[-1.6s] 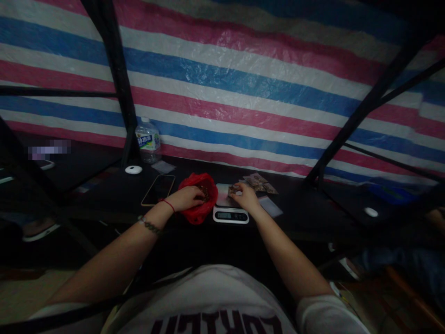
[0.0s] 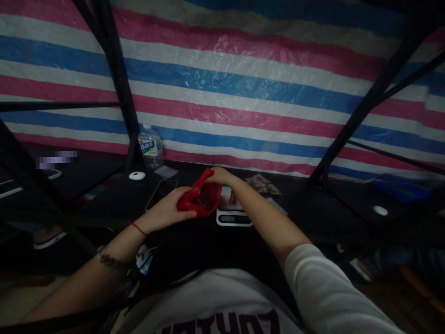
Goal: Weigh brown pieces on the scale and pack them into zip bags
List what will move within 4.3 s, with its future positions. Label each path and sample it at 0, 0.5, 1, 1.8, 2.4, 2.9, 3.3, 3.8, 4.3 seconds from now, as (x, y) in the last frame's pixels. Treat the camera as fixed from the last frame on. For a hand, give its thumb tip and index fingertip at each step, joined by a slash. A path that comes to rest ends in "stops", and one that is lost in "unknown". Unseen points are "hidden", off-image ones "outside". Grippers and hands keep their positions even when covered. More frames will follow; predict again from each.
left hand: (192, 205)/(194, 189) (196, 178)/(197, 177) (197, 184)/(200, 179) (206, 197)/(214, 201) (207, 201)/(213, 200) stops
right hand: (207, 182)/(205, 181) (203, 176)/(200, 170) (207, 177)/(204, 180) (242, 186)/(242, 179) (250, 194)/(249, 188) (257, 203)/(253, 201) stops

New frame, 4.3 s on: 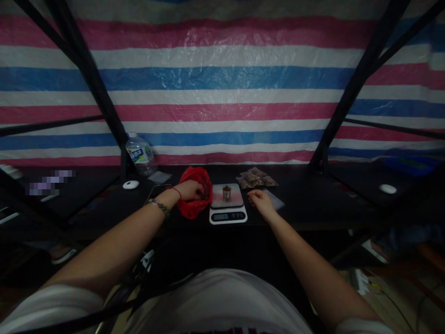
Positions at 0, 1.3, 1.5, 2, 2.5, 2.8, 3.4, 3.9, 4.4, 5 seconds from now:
left hand: (201, 199)/(206, 198) (230, 189)/(232, 188) (229, 190)/(231, 187) (225, 188)/(229, 187) (225, 191)/(230, 184) (227, 191)/(230, 186) (227, 187)/(230, 187) (223, 180)/(227, 180) (212, 198)/(205, 201) (199, 205)/(196, 210)

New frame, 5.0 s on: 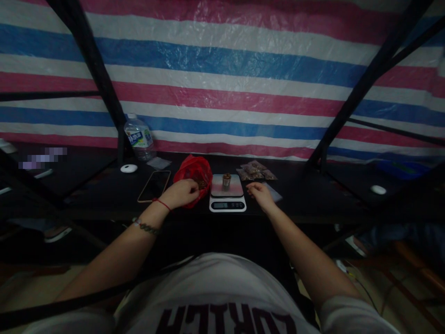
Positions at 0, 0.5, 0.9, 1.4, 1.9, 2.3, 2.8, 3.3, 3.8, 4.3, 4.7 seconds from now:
small clear zip bag: (273, 193) (267, 189) (262, 186) (260, 186) (261, 189) (223, 194) (219, 182) (219, 196) (222, 193) (221, 196) (218, 199)
left hand: (200, 192)/(196, 197) (206, 185)/(203, 184) (211, 184)/(209, 185) (218, 187)/(216, 190) (214, 192)/(213, 195) (215, 190)/(220, 180) (212, 180)/(211, 185) (220, 190)/(217, 196) (224, 200)/(224, 195) (222, 200)/(222, 204) (221, 198)/(219, 207)
right hand: (250, 188)/(246, 188) (258, 187)/(257, 182) (263, 192)/(262, 193) (258, 191)/(260, 190) (265, 184)/(265, 184) (231, 187)/(228, 190) (228, 177)/(226, 177) (219, 195)/(216, 201) (220, 194)/(222, 197) (220, 198)/(221, 203) (221, 202)/(221, 208)

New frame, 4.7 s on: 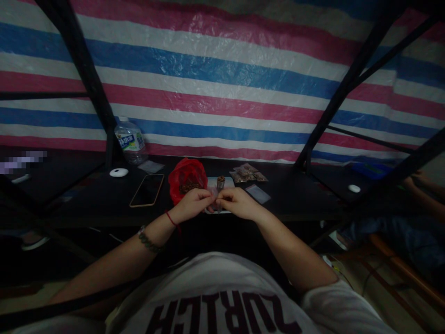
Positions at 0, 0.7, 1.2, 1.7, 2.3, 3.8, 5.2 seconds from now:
small clear measuring cup: (220, 184) (220, 184) (220, 184) (220, 184) (220, 184) (201, 171) (195, 187)
small clear zip bag: (215, 199) (213, 195) (212, 199) (212, 203) (202, 190) (189, 178) (177, 190)
left hand: (218, 199)/(216, 208) (210, 198)/(205, 207) (215, 208)/(220, 181) (214, 210)/(223, 190) (210, 199)/(208, 181) (199, 182)/(195, 172) (188, 193)/(184, 193)
right hand: (217, 203)/(218, 209) (220, 200)/(212, 200) (218, 199)/(210, 198) (215, 203)/(210, 201) (224, 183)/(221, 178) (198, 179)/(193, 168) (196, 192)/(193, 190)

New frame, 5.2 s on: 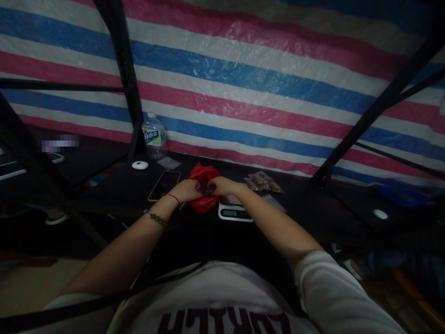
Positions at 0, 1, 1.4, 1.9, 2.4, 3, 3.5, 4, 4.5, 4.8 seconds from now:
small clear measuring cup: (210, 188) (211, 185) (207, 192) (208, 190) (210, 188) (213, 184) (238, 189) stops
small clear zip bag: (194, 190) (171, 193) (178, 202) (183, 200) (183, 198) (176, 195) (201, 178) (231, 205) (235, 206) (235, 207)
left hand: (204, 194)/(200, 194) (189, 186)/(190, 181) (195, 201)/(196, 194) (194, 194)/(193, 192) (197, 192)/(194, 190) (192, 192)/(191, 188) (213, 186)/(212, 167) (235, 215)/(240, 189) (226, 214)/(241, 190) (241, 225)/(244, 199)
right hand: (212, 195)/(208, 192) (212, 192)/(208, 186) (210, 196)/(203, 194) (210, 197)/(203, 193) (211, 196)/(202, 192) (212, 192)/(208, 182) (238, 193)/(238, 186) (233, 210)/(230, 217) (240, 216)/(233, 206) (236, 212)/(231, 207)

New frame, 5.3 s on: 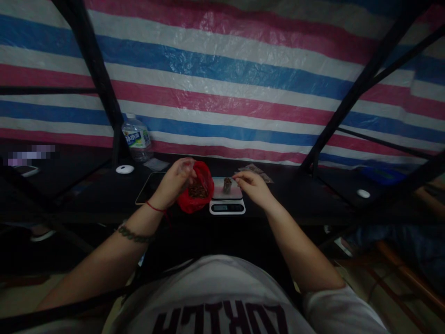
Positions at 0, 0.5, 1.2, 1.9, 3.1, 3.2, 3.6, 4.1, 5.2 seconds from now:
small clear zip bag: (186, 172) (179, 172) (177, 171) stops
left hand: (191, 167)/(195, 163) (189, 174)/(184, 170) (186, 173)/(180, 173) stops
right hand: (237, 181)/(231, 180) (194, 190)/(188, 187) (194, 189)/(190, 190) (194, 193)/(192, 193) (231, 180)/(227, 179) (230, 180)/(226, 178) (231, 179)/(227, 176) (233, 176)/(226, 172) (227, 180)/(227, 177)

